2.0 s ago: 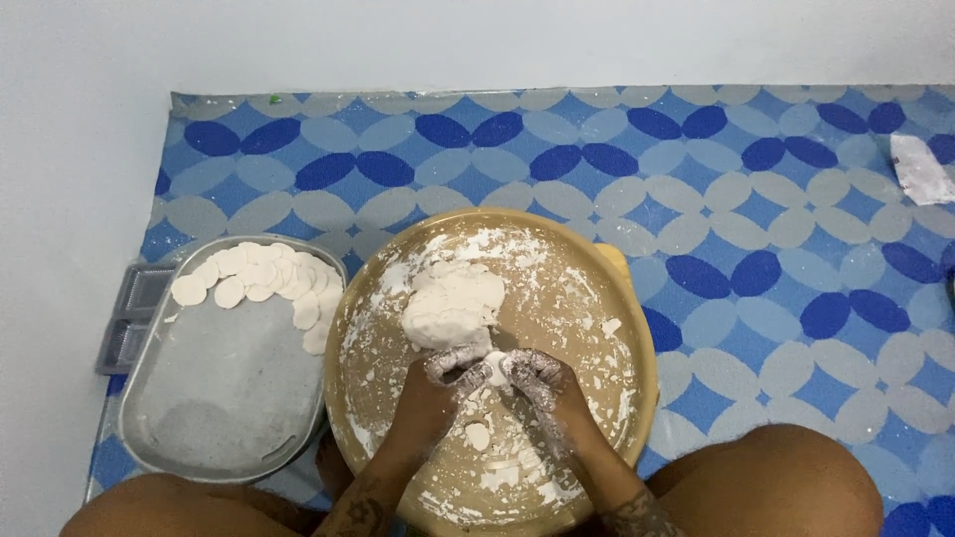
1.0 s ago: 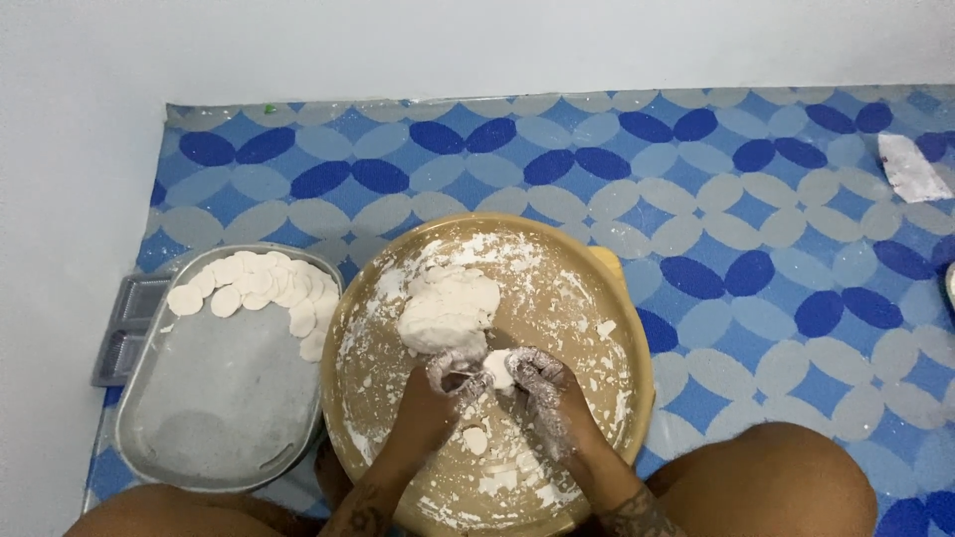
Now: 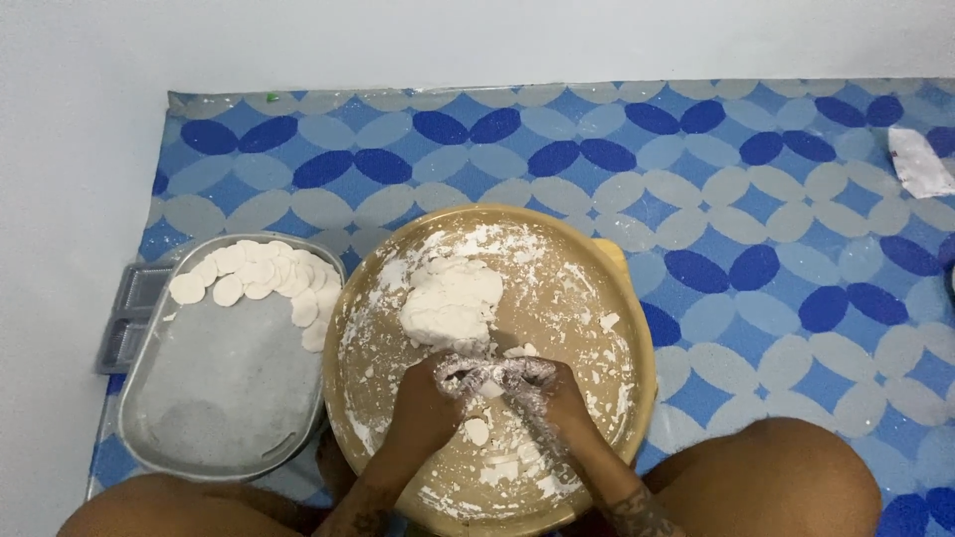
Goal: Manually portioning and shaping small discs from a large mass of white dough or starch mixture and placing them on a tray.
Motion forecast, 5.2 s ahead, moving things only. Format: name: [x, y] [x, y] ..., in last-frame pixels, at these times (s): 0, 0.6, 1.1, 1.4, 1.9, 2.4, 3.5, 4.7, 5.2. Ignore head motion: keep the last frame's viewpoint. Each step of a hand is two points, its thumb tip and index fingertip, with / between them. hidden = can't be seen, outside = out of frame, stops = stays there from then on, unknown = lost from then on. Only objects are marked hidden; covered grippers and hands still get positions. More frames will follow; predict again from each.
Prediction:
small white dough disc: [491, 380] [490, 380] [486, 372] [483, 370] [490, 363] [495, 365] [496, 366] [493, 359] [494, 356]
left hand: [475, 385]/[465, 359] [476, 380]/[476, 372] [482, 381]/[480, 354] [477, 381]/[475, 356] [487, 381]/[483, 348] [481, 381]/[475, 345] [468, 379]/[460, 353] [480, 381]/[472, 352] [488, 379]/[485, 350]
right hand: [504, 392]/[507, 377] [494, 393]/[495, 364] [491, 393]/[498, 353] [493, 391]/[490, 367] [504, 388]/[509, 367] [505, 392]/[509, 371] [504, 395]/[513, 362] [493, 387]/[501, 336] [497, 383]/[503, 336]

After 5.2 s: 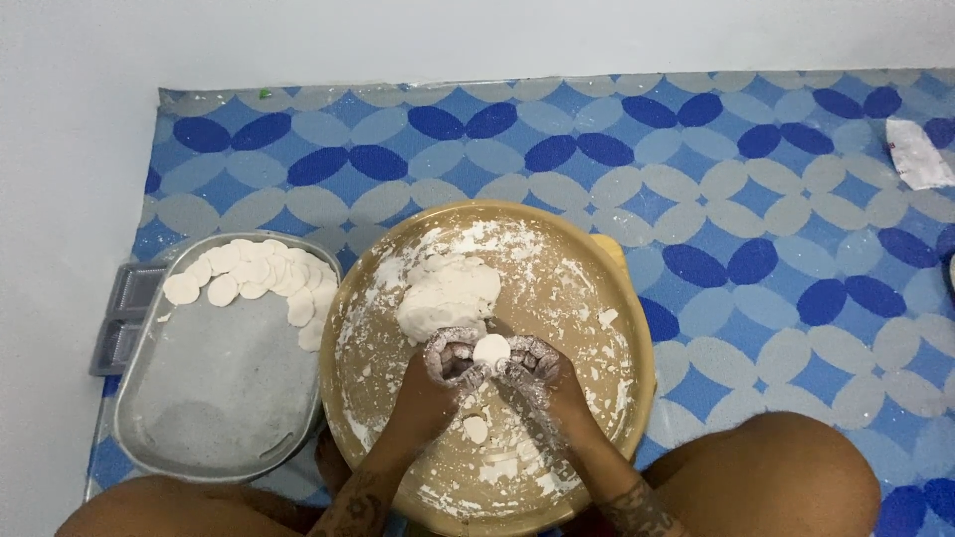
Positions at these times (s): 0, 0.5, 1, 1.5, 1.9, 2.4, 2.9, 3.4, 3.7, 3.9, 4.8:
small white dough disc: [491, 352] [489, 354] [488, 356] [487, 363] [485, 363] [480, 358] [486, 365] [484, 362] [490, 368] stops
left hand: [485, 375]/[482, 346] [485, 376]/[477, 347] [481, 380]/[476, 345] [476, 379]/[462, 351] [479, 376]/[463, 354] [478, 381]/[473, 355] [464, 377]/[445, 356] [460, 376]/[448, 349] [474, 384]/[461, 353] [478, 379]/[479, 354] [470, 372]/[470, 370]
right hand: [494, 379]/[499, 332] [497, 384]/[500, 359] [497, 384]/[498, 354] [501, 388]/[502, 366] [491, 381]/[498, 331] [495, 383]/[496, 355] [497, 381]/[494, 376] [498, 383]/[497, 357] [502, 385]/[505, 363] [502, 384]/[500, 368] [501, 375]/[498, 375]

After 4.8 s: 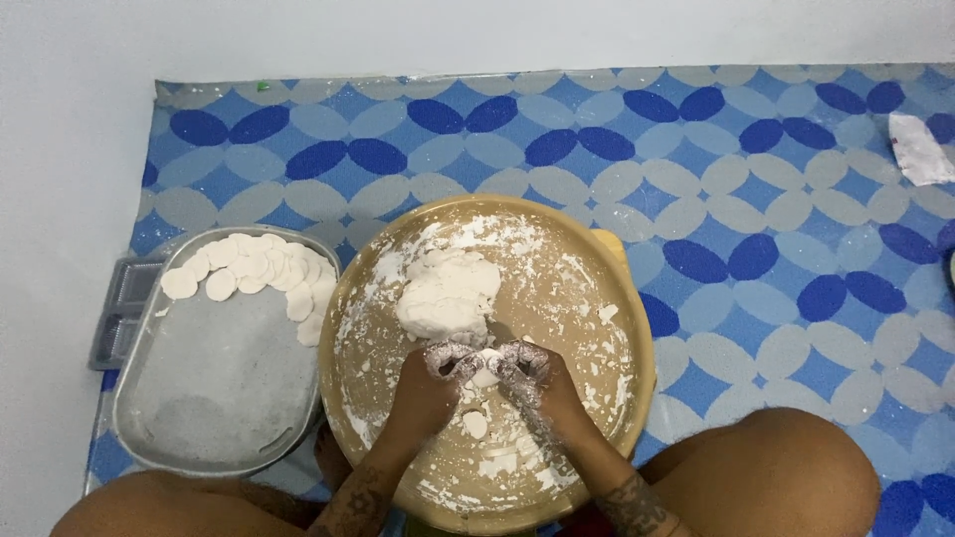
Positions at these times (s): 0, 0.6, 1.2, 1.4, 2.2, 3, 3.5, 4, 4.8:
left hand: [470, 367]/[470, 366] [478, 364]/[475, 356] [476, 365]/[468, 348] [473, 373]/[455, 349] [481, 375]/[474, 352] [468, 378]/[472, 367] [484, 374]/[482, 355] [474, 374]/[471, 347] [487, 370]/[480, 350]
right hand: [501, 371]/[498, 371] [502, 370]/[501, 369] [502, 374]/[502, 347] [497, 373]/[503, 342] [525, 339]/[500, 343] [509, 367]/[509, 342] [512, 358]/[508, 345] [499, 379]/[494, 357] [508, 357]/[505, 359]

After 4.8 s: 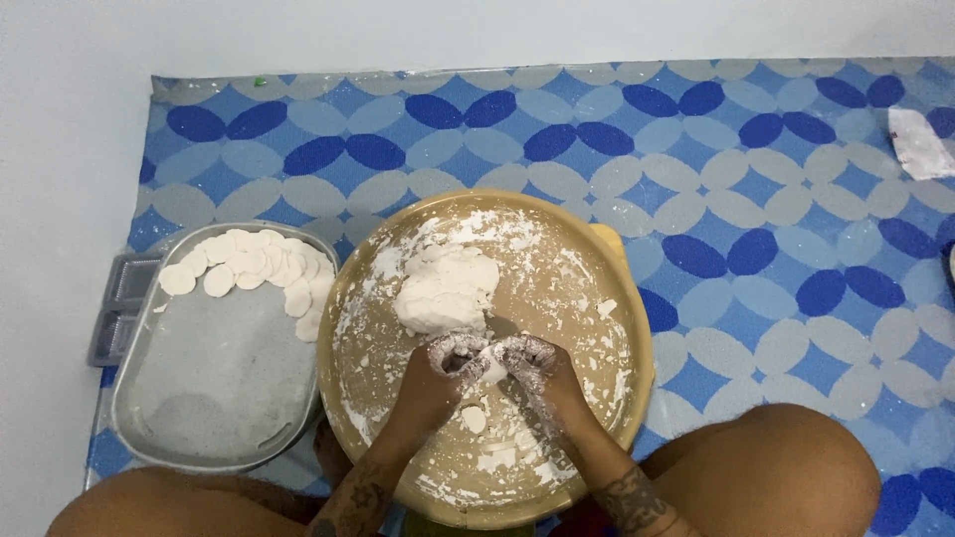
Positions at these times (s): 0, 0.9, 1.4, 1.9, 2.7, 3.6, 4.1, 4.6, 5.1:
small white dough disc: [492, 364] [489, 356] [490, 357] [491, 353] [432, 358] [284, 365] hidden hidden hidden
left hand: [485, 366]/[478, 346] [465, 356]/[468, 355] [476, 361]/[476, 349] [474, 362]/[473, 345] [419, 372]/[419, 358] [276, 370]/[284, 365] [289, 330]/[295, 322] [441, 423]/[444, 393] [457, 412]/[456, 395]
right hand: [506, 353]/[503, 354] [506, 355]/[505, 334] [505, 358]/[505, 339] [510, 347]/[503, 339] [474, 371]/[470, 358] [478, 393]/[477, 376] [484, 395]/[481, 379] [487, 432]/[480, 389] [471, 416]/[472, 393]

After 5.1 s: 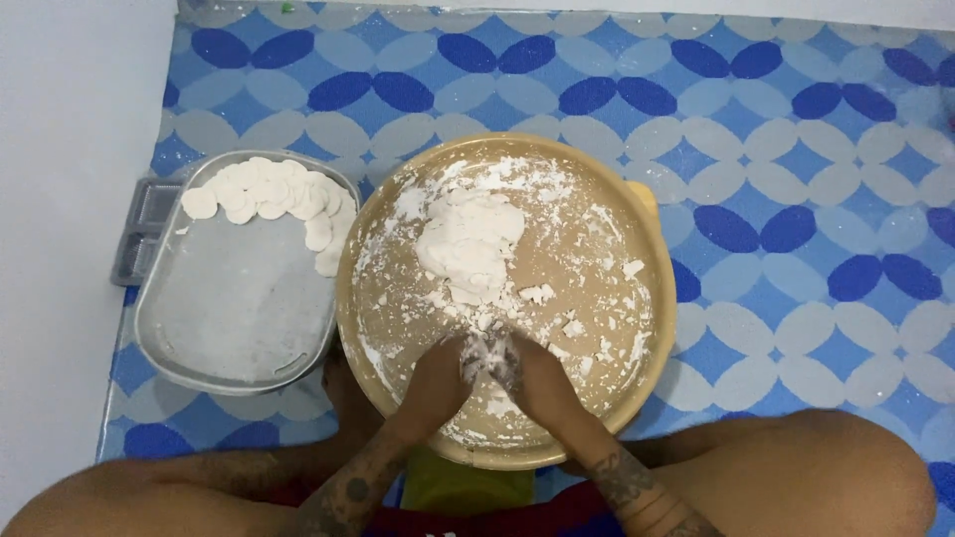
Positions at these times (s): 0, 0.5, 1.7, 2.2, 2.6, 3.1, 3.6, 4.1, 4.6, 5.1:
small white dough lump: [491, 358] [515, 316] [526, 304] [522, 306] [511, 306] [527, 319] [515, 304] [525, 318] [522, 312] [527, 328]
left hand: [476, 367]/[475, 351] [504, 341]/[501, 307] [499, 339]/[504, 290] [502, 342]/[518, 294] [492, 313]/[499, 289] [503, 340]/[538, 308] [489, 330]/[507, 292] [516, 333]/[527, 303] [511, 333]/[527, 298] [519, 351]/[533, 306]
right hand: [492, 371]/[493, 349] [528, 333]/[524, 314] [544, 306]/[535, 299] [539, 310]/[536, 300] [526, 322]/[515, 313] [538, 331]/[535, 320] [516, 335]/[520, 303] [519, 334]/[518, 328] [542, 321]/[527, 315] [533, 339]/[527, 321]

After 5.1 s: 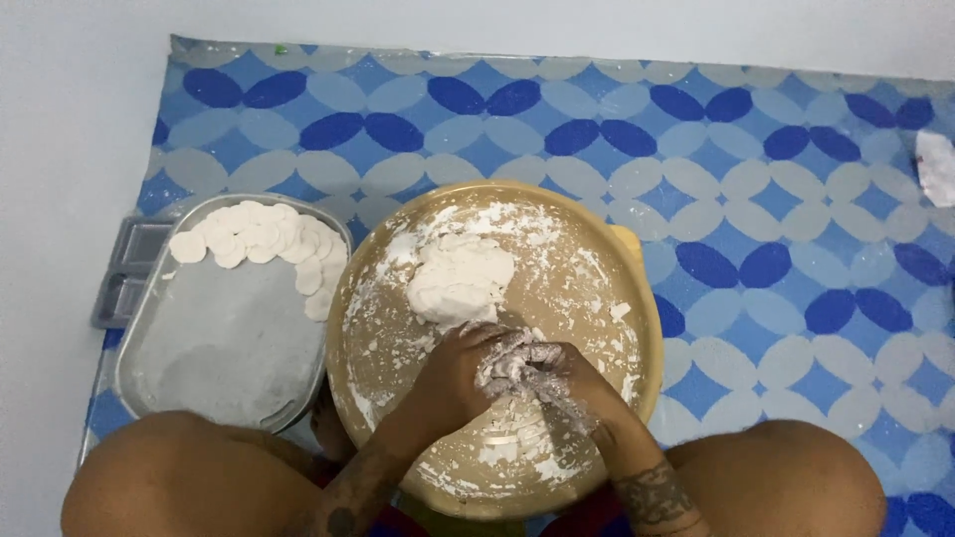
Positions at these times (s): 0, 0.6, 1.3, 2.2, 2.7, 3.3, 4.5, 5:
left hand: [508, 387]/[522, 342] [512, 381]/[506, 366] [502, 375]/[507, 362] [482, 361]/[489, 310] [490, 339]/[476, 297] [491, 325]/[475, 293] [485, 320]/[467, 292] [483, 321]/[467, 293]
right hand: [521, 375]/[515, 356] [542, 356]/[523, 361] [525, 383]/[512, 366] [558, 322]/[534, 313] [538, 332]/[524, 329] [554, 319]/[540, 334] [593, 327]/[560, 325] [530, 341]/[524, 327]

